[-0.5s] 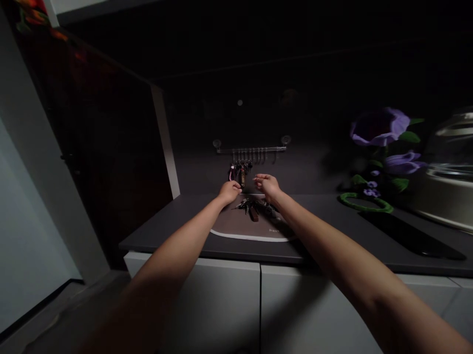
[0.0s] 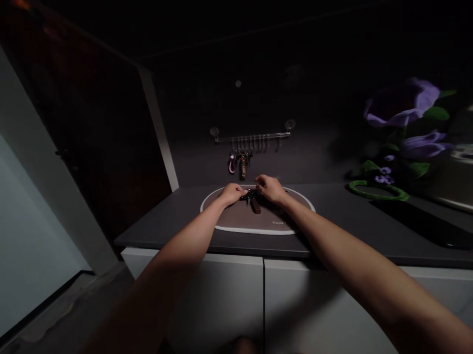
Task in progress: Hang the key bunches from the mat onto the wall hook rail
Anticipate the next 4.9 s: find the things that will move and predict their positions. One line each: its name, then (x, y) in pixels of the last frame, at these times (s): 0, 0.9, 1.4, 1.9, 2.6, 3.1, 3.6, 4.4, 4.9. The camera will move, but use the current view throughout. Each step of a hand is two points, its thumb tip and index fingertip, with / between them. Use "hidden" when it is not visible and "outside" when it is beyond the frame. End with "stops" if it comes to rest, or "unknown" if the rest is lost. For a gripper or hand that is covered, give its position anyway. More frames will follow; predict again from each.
small silver key on a ring: (243, 198) (244, 188) (243, 183) (248, 184) (250, 183) (252, 180) (255, 182) (261, 172) (259, 156)
left hand: (248, 192)/(243, 196) (240, 186)/(241, 188) (243, 179)/(242, 181) (244, 180)/(244, 180) (247, 178)/(245, 178) (248, 180)/(246, 179) (253, 188)/(251, 184) (244, 183)/(244, 186) (243, 183)/(243, 186)
right hand: (258, 185)/(254, 182) (258, 187)/(254, 185) (258, 186)/(253, 184) (252, 180)/(250, 180) (254, 180)/(254, 180) (257, 175)/(258, 175) (257, 174)/(260, 175) (261, 161)/(264, 164) (256, 144)/(256, 150)

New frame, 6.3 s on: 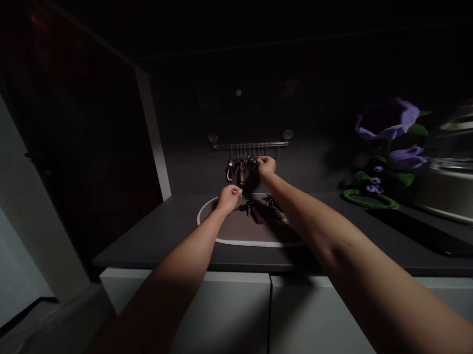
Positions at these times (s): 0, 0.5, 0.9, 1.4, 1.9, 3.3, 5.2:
key bunch with dark brown fob: (255, 212) (255, 212) (255, 212) (255, 212) (254, 213) (249, 201) (259, 168)
left hand: (241, 191)/(241, 193) (244, 193)/(245, 193) (245, 200)/(248, 197) (245, 202)/(245, 204) (243, 196)/(244, 196) (239, 182)/(242, 181) (245, 187)/(244, 191)
right hand: (258, 159)/(257, 158) (257, 164)/(255, 163) (256, 188)/(254, 185) (257, 194)/(253, 192) (257, 193)/(251, 190) (249, 190)/(247, 189) (261, 152)/(262, 155)

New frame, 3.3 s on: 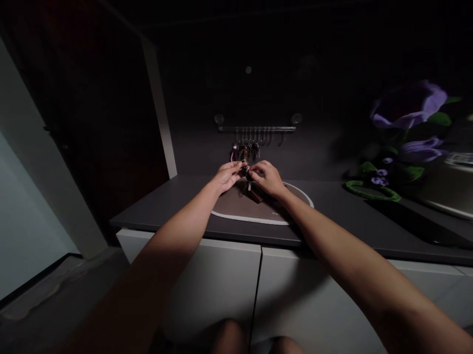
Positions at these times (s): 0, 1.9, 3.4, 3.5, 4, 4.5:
key bunch with dark brown fob: (249, 181) (262, 151) (263, 156) stops
left hand: (241, 164)/(245, 163) (248, 169)/(246, 173) (248, 171)/(247, 173) (249, 173)/(248, 174) (249, 183)/(247, 182) (242, 196)/(243, 190)
right hand: (251, 172)/(249, 172) (267, 136)/(267, 139) (264, 152)/(265, 152) (262, 156)/(264, 155) (259, 170)/(261, 165) (262, 184)/(257, 179)

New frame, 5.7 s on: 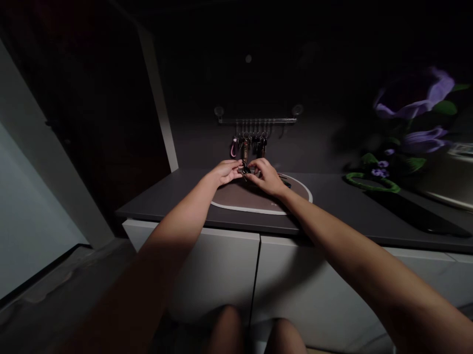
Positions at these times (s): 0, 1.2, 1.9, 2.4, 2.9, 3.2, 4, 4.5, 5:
key bunch with black oval metal keychain: (245, 171) (252, 169) (268, 171) (276, 148) (272, 139) (270, 138) (269, 142) (272, 147) (272, 147)
left hand: (242, 162)/(242, 162) (247, 166)/(246, 167) (258, 172)/(256, 175) (256, 171)/(252, 175) (257, 171)/(252, 175) (255, 171)/(253, 175) (253, 170)/(251, 173) (252, 168)/(251, 169) (269, 175)/(269, 174)
right hand: (249, 175)/(247, 167) (258, 164)/(256, 166) (269, 161)/(268, 161) (276, 139)/(277, 140) (273, 129)/(274, 130) (273, 129)/(275, 129) (273, 134)/(275, 135) (277, 148)/(281, 143) (288, 168)/(288, 164)

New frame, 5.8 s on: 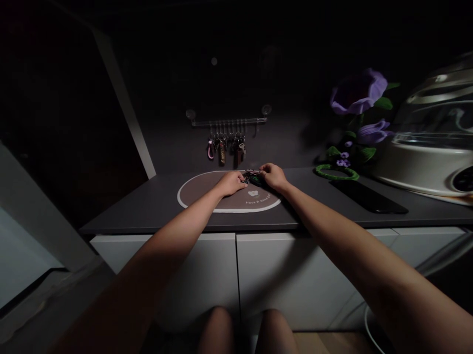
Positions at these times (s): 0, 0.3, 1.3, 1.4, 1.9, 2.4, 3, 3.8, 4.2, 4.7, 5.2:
key bunch with green and black remote fob: (255, 179) (254, 178) (239, 178) (240, 176) (239, 172) (237, 172) (242, 178) (244, 177) (242, 174) (248, 151) (247, 142)
left hand: (247, 186)/(244, 183) (241, 180)/(240, 181) (228, 155)/(227, 158) (227, 154)/(226, 157) (223, 153)/(224, 155) (221, 154)/(223, 155) (240, 169)/(237, 168) (245, 163)/(244, 164) (242, 160)/(241, 161) (234, 160)/(236, 163) (233, 164)/(236, 166)
right hand: (261, 172)/(259, 170) (261, 172)/(258, 171) (251, 171)/(249, 169) (250, 170)/(249, 168) (247, 172)/(246, 168) (247, 165)/(247, 166) (251, 159)/(251, 163) (249, 159)/(249, 163) (247, 161)/(248, 164) (254, 136)/(255, 143) (253, 126)/(251, 131)

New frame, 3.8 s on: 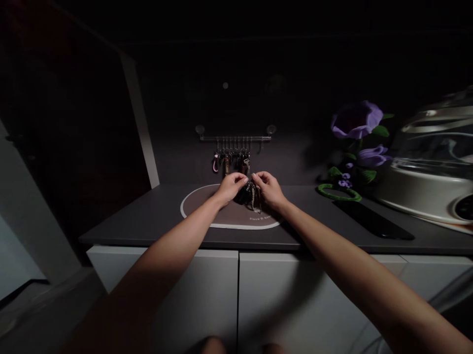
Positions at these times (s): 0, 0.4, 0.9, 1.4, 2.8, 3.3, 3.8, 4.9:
key bunch with green and black remote fob: (249, 193) (247, 190) (254, 169) (252, 159) (253, 165) stops
small dark key on a ring: hidden hidden (260, 198) (260, 198) (260, 198) (260, 198) (258, 196) (251, 191)
left hand: (250, 179)/(248, 180) (246, 176)/(245, 177) (238, 175)/(240, 178) (237, 179)/(240, 181) (248, 189)/(251, 190) (258, 200)/(258, 200) (254, 197)/(255, 199) (247, 183)/(249, 185)
right hand: (254, 175)/(254, 179) (252, 177)/(252, 180) (259, 153)/(259, 160) (257, 144)/(255, 149) unknown

